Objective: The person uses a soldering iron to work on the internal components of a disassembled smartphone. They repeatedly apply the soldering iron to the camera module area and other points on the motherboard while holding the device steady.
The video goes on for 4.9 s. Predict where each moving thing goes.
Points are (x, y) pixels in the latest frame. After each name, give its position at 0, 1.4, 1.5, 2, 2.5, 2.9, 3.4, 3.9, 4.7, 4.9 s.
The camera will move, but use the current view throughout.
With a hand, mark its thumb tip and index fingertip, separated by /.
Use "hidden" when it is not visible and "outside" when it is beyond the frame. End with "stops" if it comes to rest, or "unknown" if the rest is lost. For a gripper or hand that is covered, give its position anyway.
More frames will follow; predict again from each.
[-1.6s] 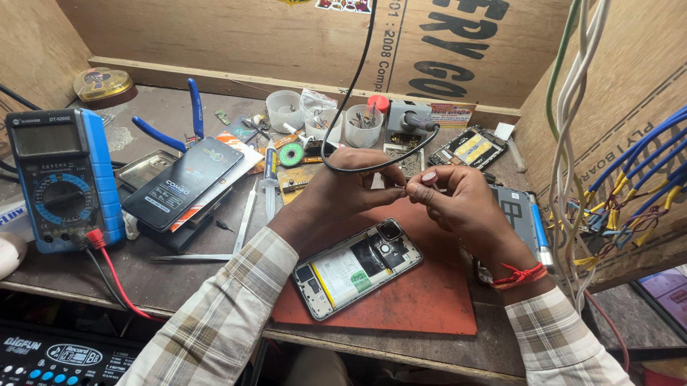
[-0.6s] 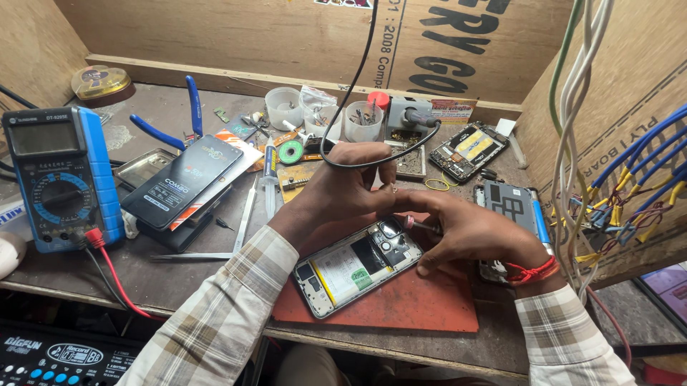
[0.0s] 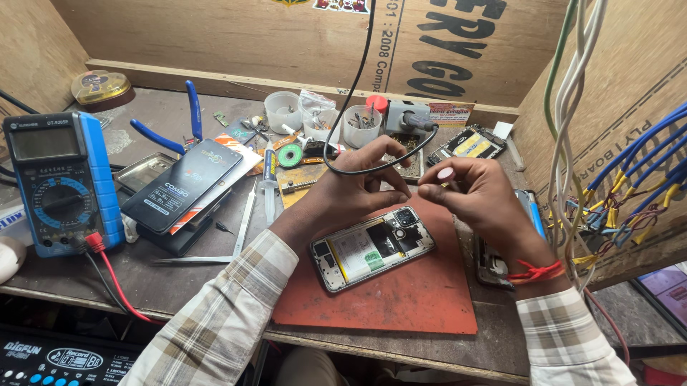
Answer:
precision screwdriver with pink cap: (452, 184) (440, 213) (436, 216) (427, 220) (435, 208) (436, 222) (433, 223) (437, 195) (444, 188) (444, 188)
left hand: (405, 200)/(403, 163) (398, 192)/(395, 184) (400, 192)/(397, 184) (400, 193)/(397, 184) (400, 193)/(397, 185) (400, 194)/(397, 186) (401, 193)/(397, 186) (404, 202)/(402, 191) stops
right hand: (422, 191)/(419, 185) (424, 221)/(420, 218) (421, 223)/(418, 218) (413, 225)/(414, 216) (425, 215)/(421, 213) (424, 230)/(420, 225) (422, 230)/(418, 225) (423, 200)/(420, 203) (416, 193)/(408, 195) (416, 194)/(408, 196)

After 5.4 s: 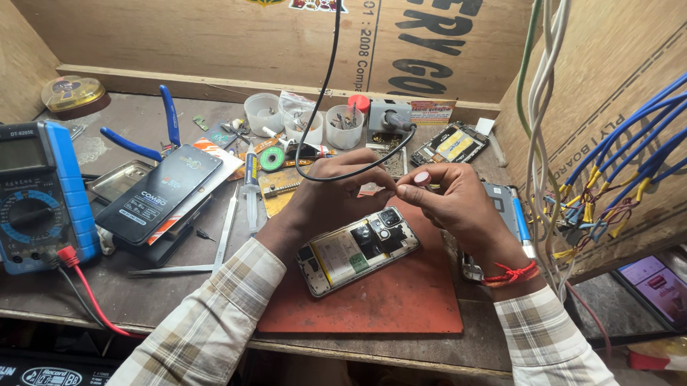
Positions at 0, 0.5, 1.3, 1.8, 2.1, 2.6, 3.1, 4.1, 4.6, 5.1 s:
precision screwdriver with pink cap: (429, 187) (429, 189) (430, 188) (426, 188) (421, 192) (424, 198) (438, 227) (431, 224) stops
left hand: (392, 196)/(390, 188) (390, 200)/(388, 191) (392, 201)/(387, 191) (391, 203)/(384, 192) (389, 206)/(384, 195) (391, 208)/(382, 194) (395, 210)/(381, 195) (393, 204)/(373, 199) stops
right hand: (403, 190)/(397, 189) (397, 197)/(397, 198) (400, 195)/(400, 195) (397, 195)/(398, 197) (396, 199)/(396, 200) (400, 203)/(404, 210) (425, 241)/(426, 238) (417, 244)/(428, 237) (426, 240)/(425, 235) (423, 242)/(426, 233)

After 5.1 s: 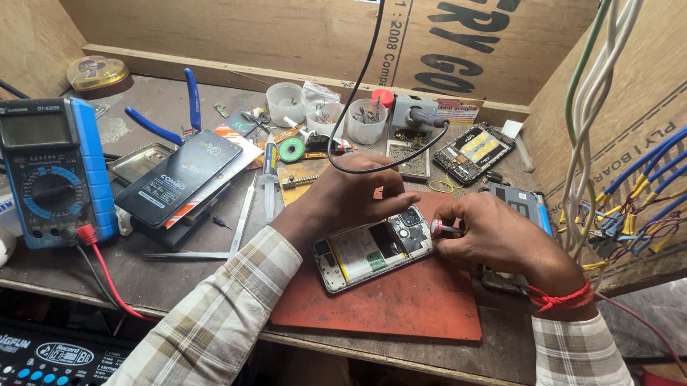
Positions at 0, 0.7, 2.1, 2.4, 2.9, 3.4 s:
precision screwdriver with pink cap: (450, 228) (452, 229) (463, 189) (467, 194) (448, 200) (447, 203)
right hand: (440, 244)/(442, 235) (440, 239)/(437, 234) (451, 186)/(437, 181) (464, 168)/(475, 144) (446, 178)/(465, 158) (446, 178)/(465, 158)

